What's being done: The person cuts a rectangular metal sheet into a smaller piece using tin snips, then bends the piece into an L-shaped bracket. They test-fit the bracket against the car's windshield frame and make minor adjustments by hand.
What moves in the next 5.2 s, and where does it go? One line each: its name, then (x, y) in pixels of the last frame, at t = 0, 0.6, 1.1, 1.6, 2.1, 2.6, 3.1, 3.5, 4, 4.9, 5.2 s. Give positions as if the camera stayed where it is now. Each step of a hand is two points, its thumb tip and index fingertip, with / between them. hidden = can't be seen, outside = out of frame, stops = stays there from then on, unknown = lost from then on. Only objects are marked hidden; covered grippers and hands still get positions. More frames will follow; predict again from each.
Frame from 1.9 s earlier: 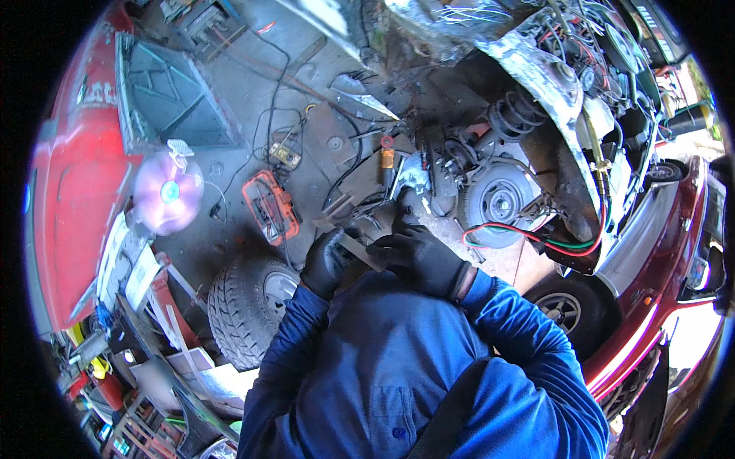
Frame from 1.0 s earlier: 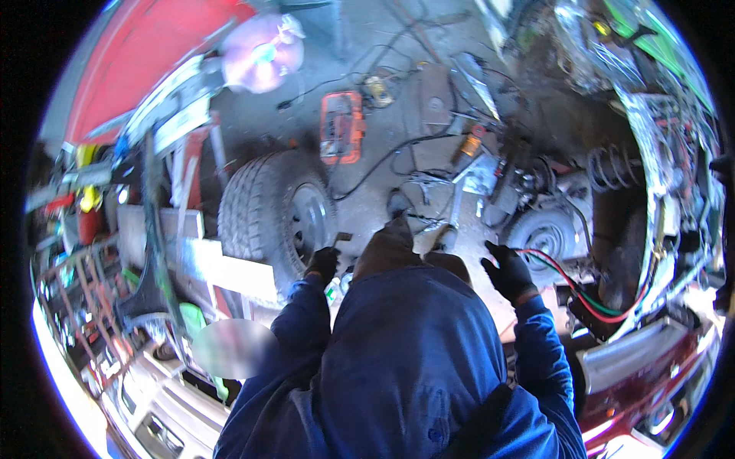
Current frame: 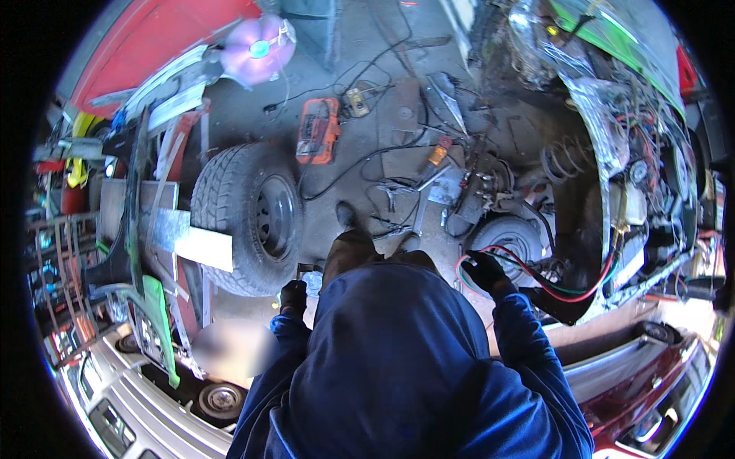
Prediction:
small L-shaped metal piece: (302, 269) (305, 219) (296, 173) (322, 175) (352, 179) (340, 195) (360, 181) (333, 210) (333, 214) (340, 228) (337, 240)
long-handled hammer: hidden hidden hidden (634, 115) (634, 115) (634, 115) (634, 115) (627, 98) (639, 108) hidden hidden
left hand: (302, 282)/(303, 289) (301, 233)/(299, 233) (291, 181)/(287, 189) (307, 171)/(305, 166) (344, 187)/(339, 195) (332, 211)/(328, 214) (353, 191)/(350, 199) (331, 221)/(329, 232) (328, 225)/(328, 233) (338, 238)/(334, 251) (336, 251)/(335, 263)
right hand: (461, 266)/(466, 252) (440, 277)/(449, 267) (406, 264)/(420, 252) (419, 249)/(432, 240) (486, 230)/(494, 220) (477, 237)/(483, 227) (588, 156)/(594, 140) (627, 102)/(635, 116) (644, 119)/(644, 126) (647, 112)/(649, 112) (647, 108)/(645, 97)

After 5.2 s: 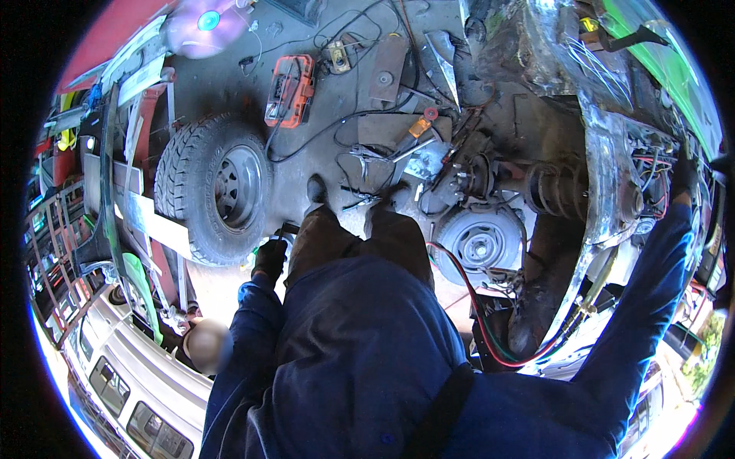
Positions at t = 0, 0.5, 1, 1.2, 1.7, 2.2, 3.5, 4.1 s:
small L-shaped metal piece: (287, 228) (292, 230) (320, 231) (345, 223) (367, 199) (394, 218) hidden (232, 258)
tin snips with teal handles: (362, 196) (362, 196) (362, 196) (362, 196) (366, 197) (393, 224) (252, 285) (237, 260)
left hand: (284, 242)/(285, 250) (289, 247)/(287, 248) (317, 237)/(316, 236) (336, 230)/(337, 223) (359, 212)/(360, 204) (385, 231)/(388, 224) (251, 293)/(250, 292) (237, 276)/(237, 276)
right hand: (681, 153)/(683, 139) (630, 189)/(633, 165) (358, 329)/(355, 322) (362, 329)/(360, 326) (396, 325)/(389, 329) (393, 326)/(390, 328) (347, 284)/(360, 270) (360, 303)/(372, 290)

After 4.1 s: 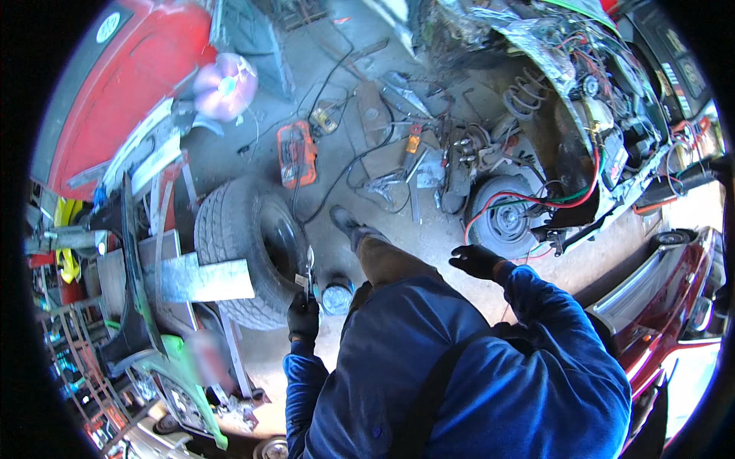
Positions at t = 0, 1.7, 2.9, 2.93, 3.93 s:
small L-shaped metal piece: (302, 281) (435, 38) (503, 64) (508, 62) (564, 3)
tin snips with teal handles: (310, 275) (564, 110) (518, 97) (521, 95) (546, 136)
left hand: (312, 299)/(312, 301) (438, 56)/(443, 58) (514, 81)/(511, 84) (518, 75)/(515, 79) (558, 2)/outside
right hand: (448, 263)/(452, 254) (554, 148)/(547, 127) (528, 123)/(545, 104) (534, 123)/(548, 104) (528, 167)/(543, 173)

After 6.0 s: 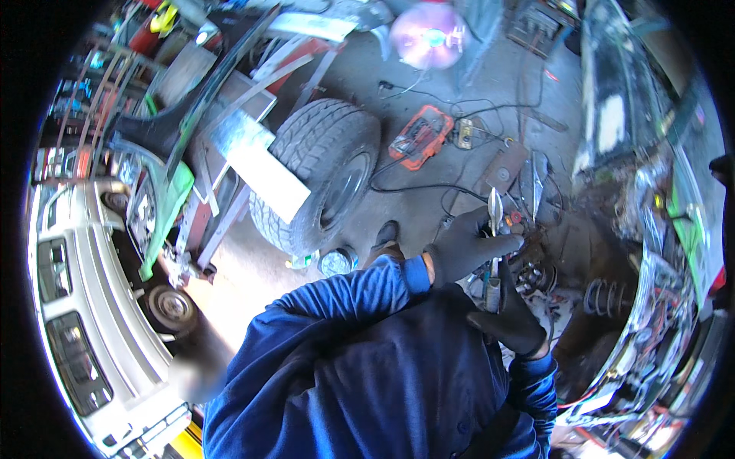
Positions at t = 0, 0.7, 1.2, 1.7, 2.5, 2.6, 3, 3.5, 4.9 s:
tin snips with teal handles: (495, 247) (412, 206) (391, 229) (364, 224) (359, 234) (355, 235) (355, 230) (355, 229) (353, 224)
notched galvanized metal sheet: (260, 164) (260, 164) (260, 164) (260, 169) (270, 174) (267, 174) (276, 182) stops
left hand: (517, 242)/(510, 235) (299, 221)/(306, 229) (287, 226)/(299, 236) (298, 209)/(307, 214) (315, 223)/(298, 227) (319, 224)/(290, 218) (318, 220)/(310, 204) stops
right hand: (475, 317)/(502, 255) (421, 249)/(418, 225) (407, 265)/(402, 238) (374, 252)/(375, 231) (367, 259)/(371, 250) (364, 258)/(368, 250) (364, 255)/(367, 245) (362, 252)/(369, 242) (363, 247)/(365, 233)

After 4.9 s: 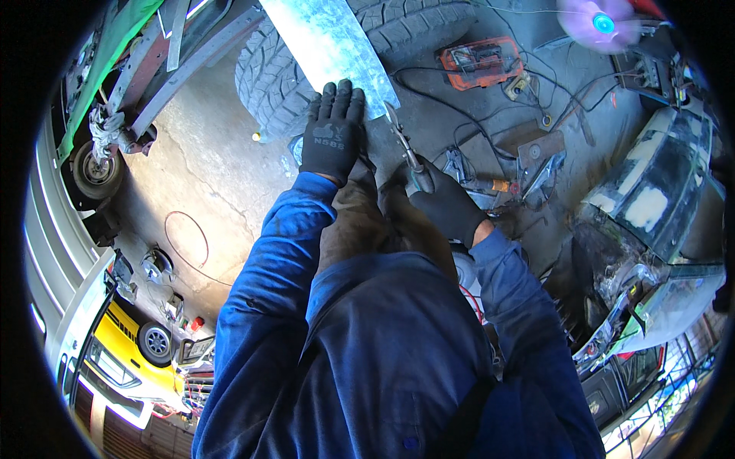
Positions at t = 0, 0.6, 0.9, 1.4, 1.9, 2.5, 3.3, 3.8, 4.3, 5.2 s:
tin snips with teal handles: (408, 149) (409, 150) (408, 152) (407, 142) (407, 140) (406, 142) (404, 137) (403, 135) (453, 205) (467, 311)
notched galvanized metal sheet: (330, 44) (329, 42) (327, 41) (325, 38) (317, 24) (305, 3) (306, 5) (304, 6) outside outside
left hand: (355, 117)/(357, 90) (354, 120)/(357, 91) (353, 120)/(357, 91) (355, 125)/(359, 93) (357, 127)/(360, 96) (361, 116)/(356, 83) (362, 121)/(358, 83) (365, 125)/(360, 84) (354, 123)/(356, 86) (343, 72)/(358, 73)
right hand: (415, 195)/(415, 168) (419, 198)/(422, 172) (416, 198)/(421, 172) (415, 190)/(418, 174) (407, 180)/(414, 179) (410, 184)/(424, 178) (403, 172)/(421, 169) (403, 166)/(420, 167) (448, 238)/(461, 238) (454, 323)/(461, 321)

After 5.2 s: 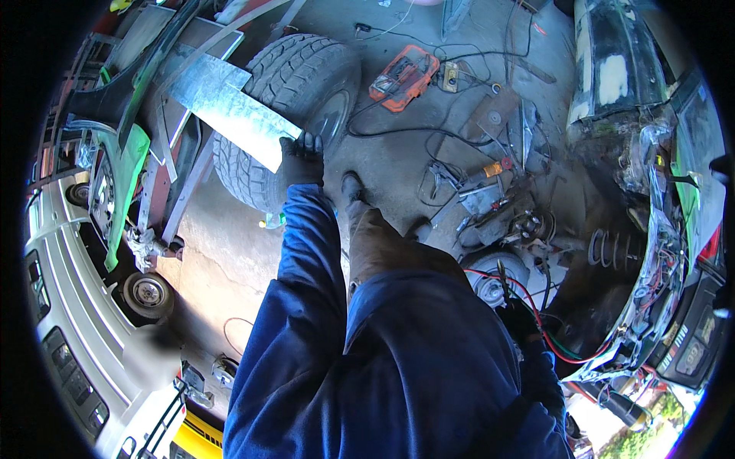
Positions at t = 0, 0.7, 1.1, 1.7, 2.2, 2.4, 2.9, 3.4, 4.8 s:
tin snips with teal handles: (506, 293) (433, 229) (357, 187) (345, 173) (337, 168) stops
notched galvanized metal sheet: (232, 106) (240, 117) stops
left hand: (279, 141)/(291, 137) (323, 180)/(325, 183) (303, 169)/(285, 146) (303, 171)/(291, 148) (304, 175)/(293, 151) (305, 177)/(294, 152) (309, 176)/(295, 151) (314, 177)/(299, 152) (315, 182)/(303, 153)
right hand: (497, 310)/(507, 307) (432, 255)/(440, 235) (362, 211)/(373, 202) (348, 194)/(366, 194) (334, 187)/(356, 189) (333, 183)/(351, 190) (339, 181)/(364, 186) (332, 178)/(357, 185) (333, 178)/(358, 183)

